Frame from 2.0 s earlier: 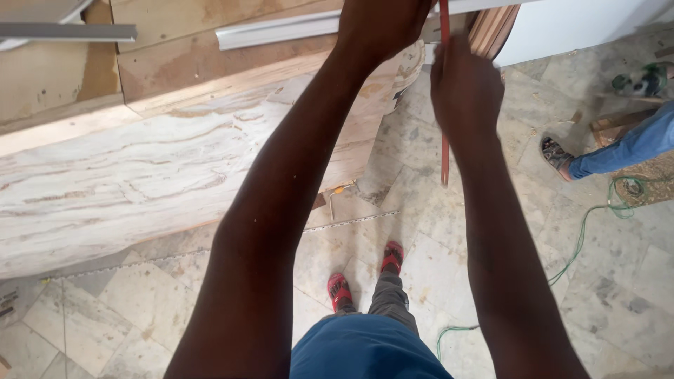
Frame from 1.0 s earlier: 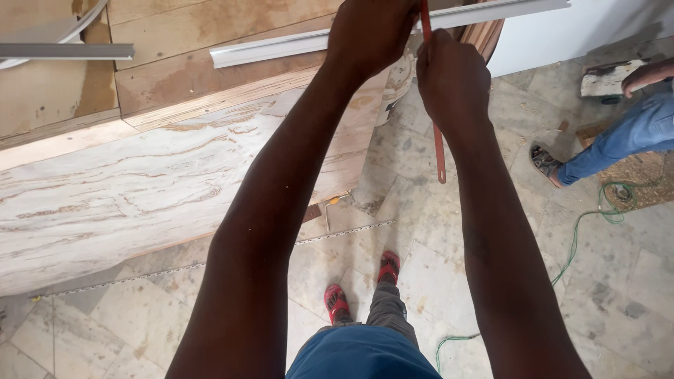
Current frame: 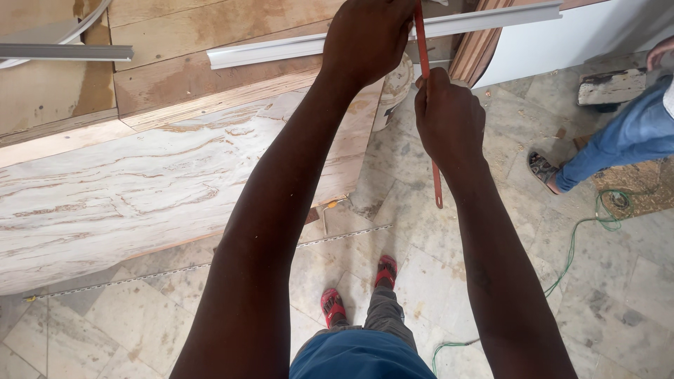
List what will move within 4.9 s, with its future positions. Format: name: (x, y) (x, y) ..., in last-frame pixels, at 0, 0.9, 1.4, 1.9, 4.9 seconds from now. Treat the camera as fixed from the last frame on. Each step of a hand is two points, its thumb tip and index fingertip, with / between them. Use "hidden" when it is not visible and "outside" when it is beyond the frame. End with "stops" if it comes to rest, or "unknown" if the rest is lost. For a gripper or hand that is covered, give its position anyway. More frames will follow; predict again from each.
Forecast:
right hand: (421, 84)/(426, 89) (419, 84)/(426, 88) (419, 78)/(426, 83) (422, 63)/(432, 67) (423, 87)/(431, 93)

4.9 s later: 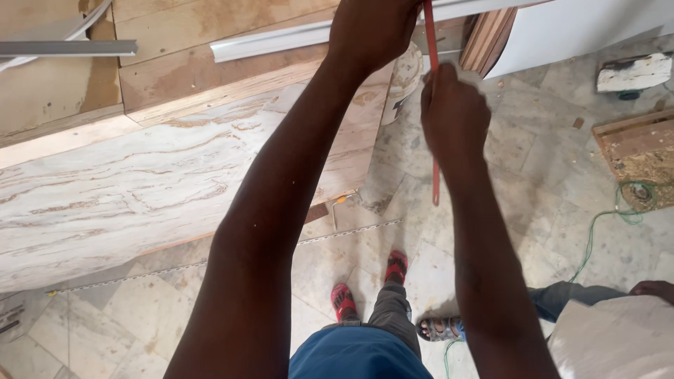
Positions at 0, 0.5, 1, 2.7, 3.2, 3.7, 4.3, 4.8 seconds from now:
orange hacksaw blade: (434, 93) (430, 126) (432, 82) (447, 159) (425, 80) (425, 64) (422, 78) (421, 70)
silver-white aluminium channel strip: (390, 20) (383, 10) (383, 13) (380, 8) (381, 10) (388, 15) stops
left hand: (416, 4)/(415, 2) outside outside outside/(395, 2) outside outside (406, 0)/outside outside
right hand: (427, 75)/(435, 81) (426, 122)/(431, 124) (425, 69)/(432, 73) (443, 156)/(441, 159) (417, 73)/(424, 78) (417, 52)/(423, 56) (413, 67)/(422, 76) (413, 61)/(422, 66)

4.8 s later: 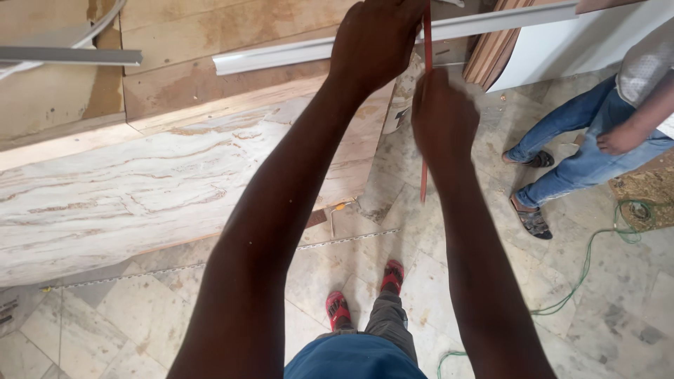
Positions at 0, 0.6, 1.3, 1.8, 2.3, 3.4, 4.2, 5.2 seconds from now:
orange hacksaw blade: (428, 89) (429, 90) (434, 80) (439, 94) (437, 103) (434, 98) (430, 117) (439, 103)
right hand: (420, 80)/(428, 85) (421, 77)/(431, 86) (428, 80)/(432, 82) (433, 96)/(453, 47) (431, 115)/(444, 59) (431, 104)/(438, 55) (424, 124)/(422, 126) (431, 108)/(438, 108)

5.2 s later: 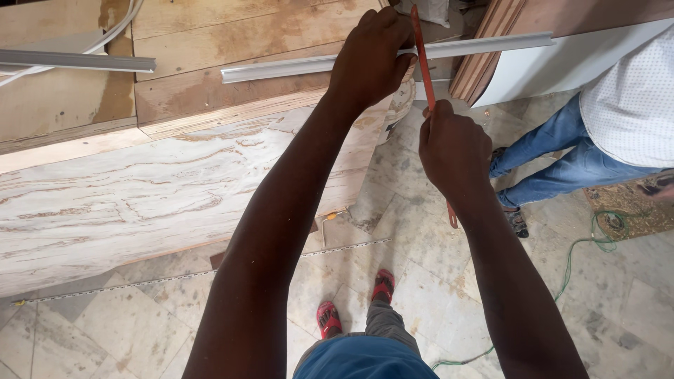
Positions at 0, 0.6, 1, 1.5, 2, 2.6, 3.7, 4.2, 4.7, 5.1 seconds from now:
orange hacksaw blade: (433, 114) (433, 95) (430, 90) (434, 133) (446, 110) (426, 108) (421, 108) (424, 113) (423, 137) (425, 133)
left hand: (413, 56)/(407, 46) (411, 59)/(407, 46) (412, 58)/(403, 45) (411, 55)/(399, 47) (406, 54)/(399, 36) (401, 48)/(405, 29) (408, 44)/(406, 36) unknown
right hand: (427, 118)/(432, 118) (425, 90)/(432, 102) (424, 83)/(432, 91) (428, 137)/(432, 139) (438, 129)/(432, 129) (420, 115)/(426, 114) (413, 102)/(423, 113) (415, 105)/(424, 108) (418, 146)/(420, 143) (422, 141)/(415, 141)

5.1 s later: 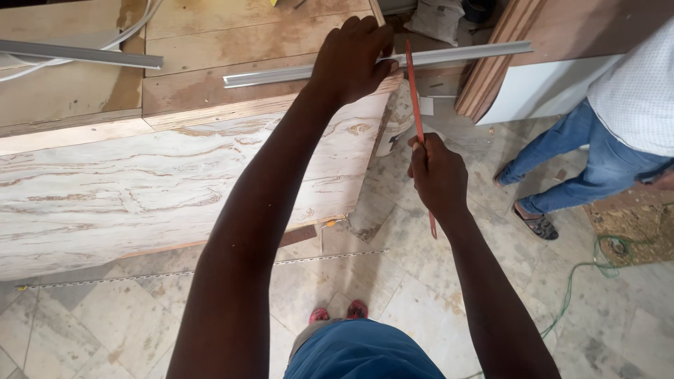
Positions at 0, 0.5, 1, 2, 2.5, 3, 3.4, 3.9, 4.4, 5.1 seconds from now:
orange hacksaw blade: (420, 137) (428, 130) (425, 140) (419, 107) (414, 108) (415, 114) (416, 117) (428, 114) (525, 98) (426, 99)
left hand: (392, 67)/(380, 52) (397, 66)/(382, 50) (395, 51)/(389, 43) (398, 52)/(395, 42) (392, 54)/(395, 43) (395, 51)/(397, 43) (392, 48)/(394, 40) (395, 50)/(395, 35) (399, 52)/(397, 41) (398, 47)/(405, 26)
right hand: (417, 144)/(411, 145) (425, 140)/(423, 132) (424, 151)/(415, 146) (415, 119)/(426, 73) (411, 131)/(419, 83) (413, 136)/(419, 86) (412, 140)/(419, 92) (431, 127)/(447, 87) (521, 109)/(494, 105) (421, 110)/(426, 105)

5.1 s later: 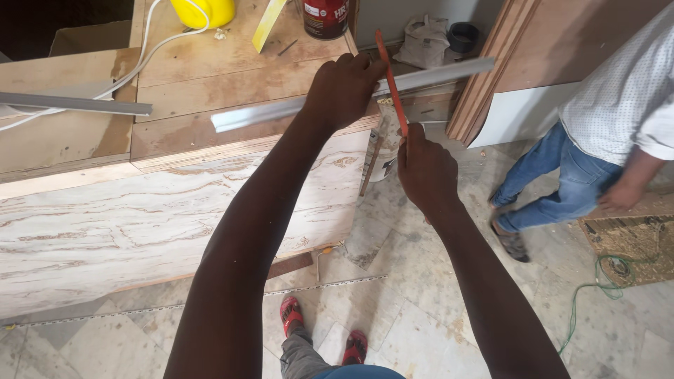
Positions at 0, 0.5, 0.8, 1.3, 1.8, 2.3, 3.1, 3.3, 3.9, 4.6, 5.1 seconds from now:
orange hacksaw blade: (405, 132) (400, 130) (397, 129) (394, 137) (397, 121) (391, 112) (395, 136) (393, 105) (395, 115) (397, 121) (393, 108)
left hand: (375, 86)/(381, 67) (379, 86)/(377, 74) (379, 88)/(376, 80) (379, 87)/(379, 77) (377, 87)/(374, 80) (377, 86)/(376, 80) stops
right hand: (402, 143)/(407, 137) (397, 144)/(405, 141) (393, 146)/(401, 142) (391, 148)/(399, 146) (388, 135)/(399, 139) (385, 135)/(395, 134) (388, 150)/(396, 143) (387, 128)/(397, 127) (389, 134)/(400, 134) (390, 141)/(400, 142) (387, 129)/(398, 129)

